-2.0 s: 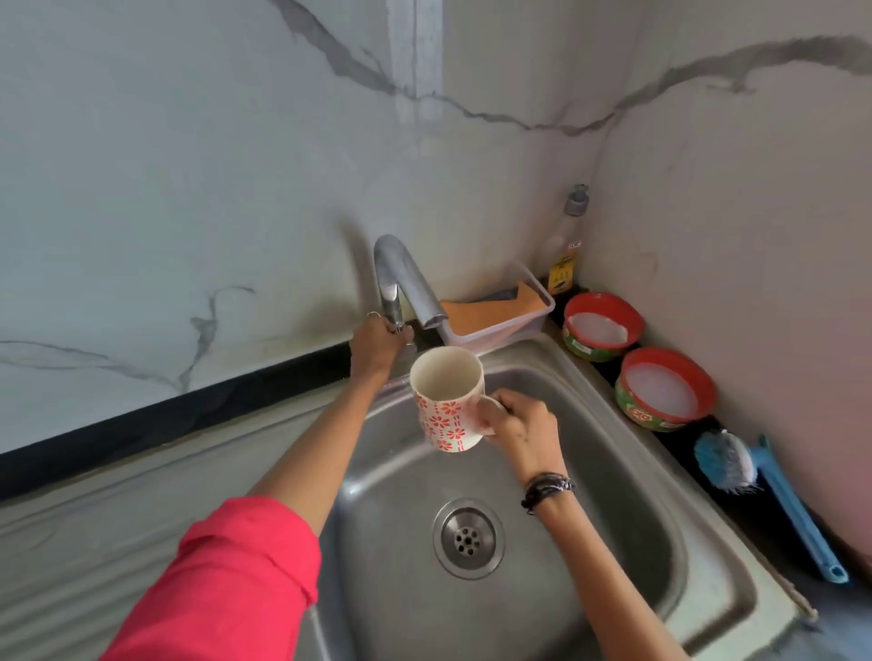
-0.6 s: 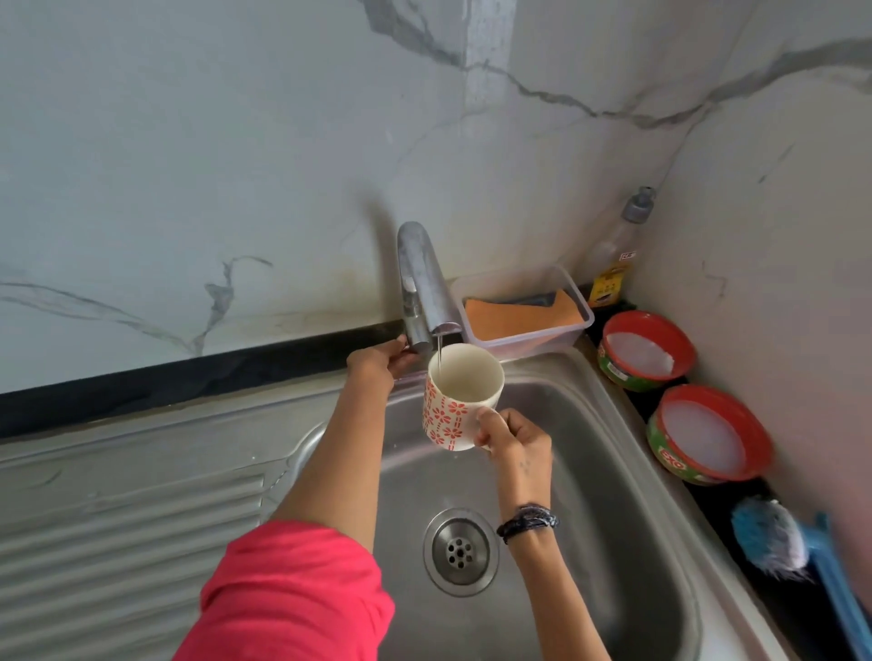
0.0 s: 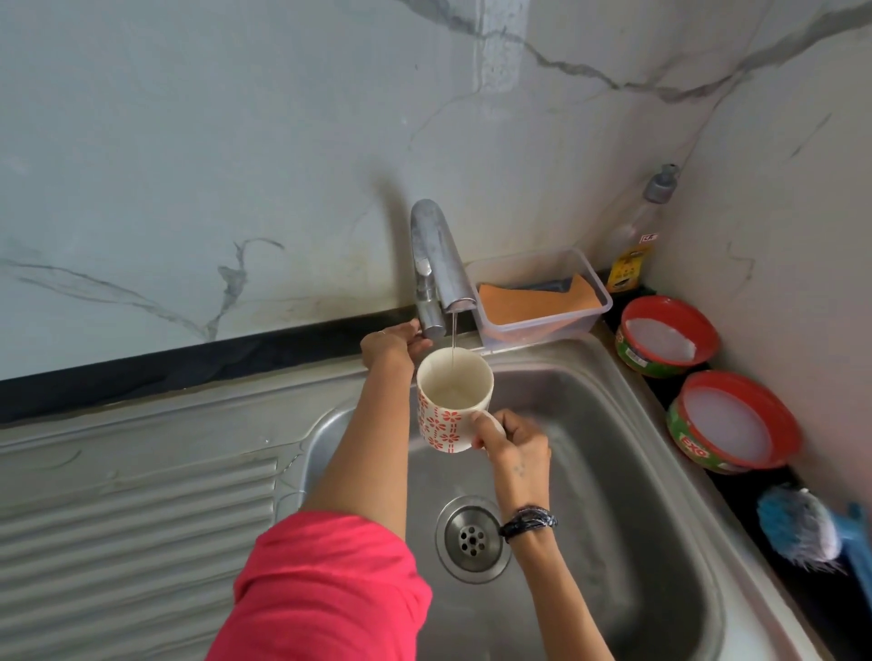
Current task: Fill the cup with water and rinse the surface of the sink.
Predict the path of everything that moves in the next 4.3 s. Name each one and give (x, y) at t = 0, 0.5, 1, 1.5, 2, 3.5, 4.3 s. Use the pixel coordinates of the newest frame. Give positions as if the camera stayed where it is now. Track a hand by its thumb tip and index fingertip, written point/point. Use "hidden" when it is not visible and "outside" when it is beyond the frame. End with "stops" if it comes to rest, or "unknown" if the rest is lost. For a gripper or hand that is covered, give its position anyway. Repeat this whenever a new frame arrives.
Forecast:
white mug with red flowers: (454, 398) (469, 405) (466, 407) (462, 406) (457, 405) (455, 412) (458, 416)

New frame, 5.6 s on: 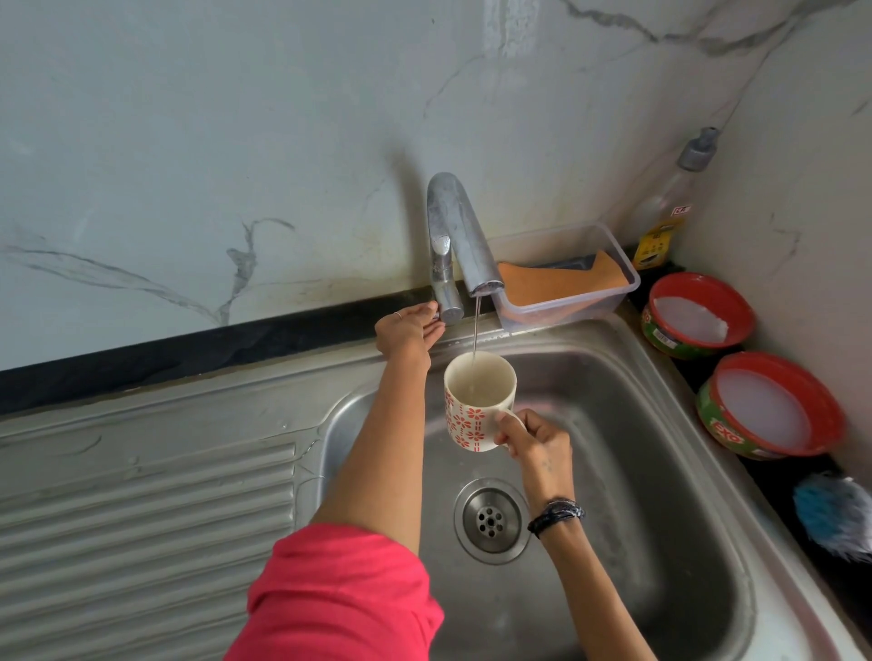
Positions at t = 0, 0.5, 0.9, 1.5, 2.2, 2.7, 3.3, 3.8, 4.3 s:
left hand: (439, 309)/(436, 310) (439, 308)/(435, 311) (435, 303)/(434, 317) (428, 300)/(434, 321) (425, 303)/(434, 324) (424, 303)/(434, 323) (426, 303)/(435, 323) (427, 303)/(432, 329) (424, 300)/(430, 319)

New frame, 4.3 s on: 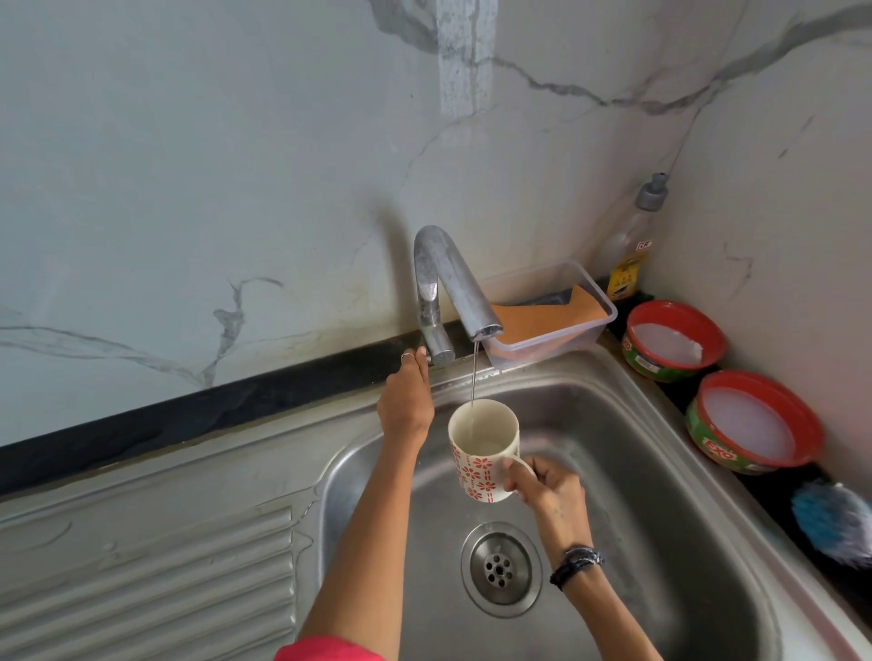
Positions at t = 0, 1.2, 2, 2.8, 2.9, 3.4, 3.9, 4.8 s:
white mug with red flowers: (484, 450) (486, 404) (490, 405) (484, 417) (484, 416) (483, 420) (485, 431) (421, 439)
chrome faucet lever: (433, 358) (432, 359) (433, 358) (432, 359) (431, 358) (429, 360) (443, 331) (442, 345)
left hand: (416, 345)/(422, 363) (426, 348)/(433, 372) (426, 350)/(426, 375) (416, 354)/(425, 374) (415, 354)/(425, 375) (417, 356)/(424, 378) (443, 325)/(433, 341) (351, 434)/(319, 454)
right hand: (503, 461)/(515, 494) (499, 422)/(514, 465) (498, 423)/(503, 461) (497, 434)/(500, 469) (499, 435)/(503, 467) (501, 437)/(502, 470) (504, 439)/(516, 475) (410, 398)/(420, 405)

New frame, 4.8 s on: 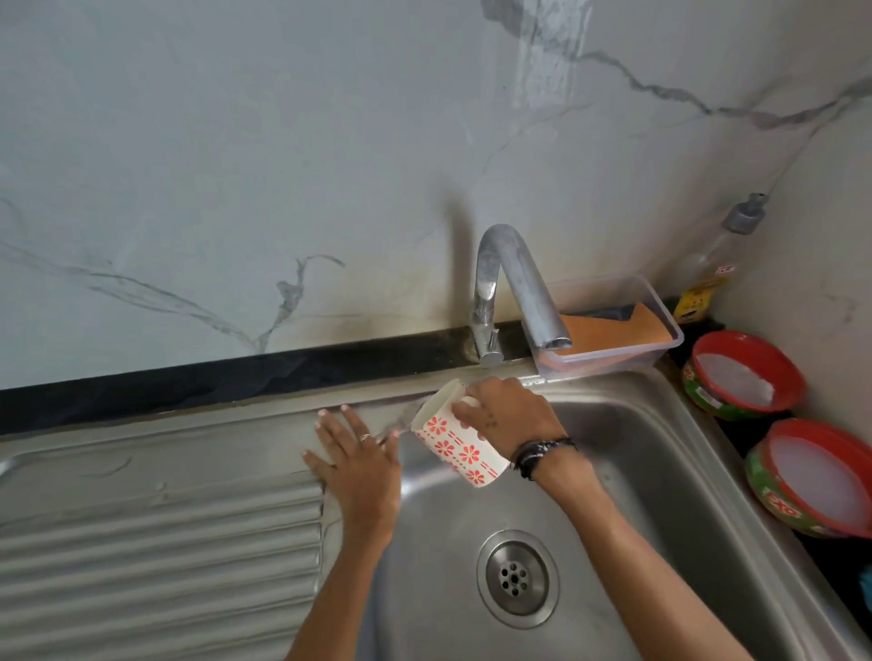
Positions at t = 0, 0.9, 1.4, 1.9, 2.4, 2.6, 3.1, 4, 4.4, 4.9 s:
white mug with red flowers: (459, 438) (569, 423) (633, 463) (635, 489) (631, 433) (641, 474) (652, 497) (714, 540) (743, 592) outside
left hand: (388, 420)/(355, 433) (506, 456)/(500, 397) (547, 407)/(545, 354) (559, 351)/(552, 341) (555, 342)/(553, 335) (557, 345)/(550, 335) (559, 363)/(553, 355) (582, 491)/(605, 471) outside outside
right hand: (454, 395)/(462, 403) (566, 381)/(576, 396) (653, 449)/(649, 476) (637, 445)/(640, 468) (651, 408)/(651, 431) (662, 452)/(655, 469) (677, 484)/(669, 502) (761, 543)/(740, 557) (793, 589)/(784, 611) outside

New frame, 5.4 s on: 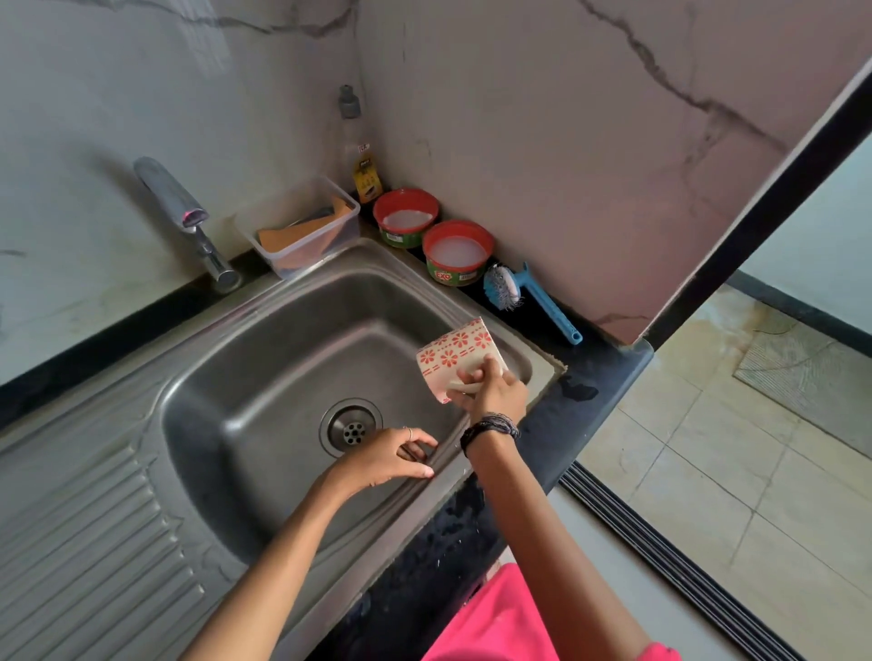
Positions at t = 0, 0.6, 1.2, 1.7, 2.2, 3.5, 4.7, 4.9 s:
white mug with red flowers: (459, 361) (405, 396) (455, 375) (378, 434) (314, 368) (257, 299) (248, 299) (247, 299)
left hand: (432, 474)/(437, 445) (395, 509)/(398, 485) (433, 477)/(427, 464) (390, 507)/(392, 488) (261, 398)/(272, 390) (205, 286)/(207, 286) stops
right hand: (483, 363)/(473, 375) (413, 382)/(416, 403) (460, 366)/(456, 359) (380, 446)/(385, 449) (328, 359)/(337, 370) (267, 314)/(295, 337) (258, 323)/(272, 346) (259, 322)/(276, 345)

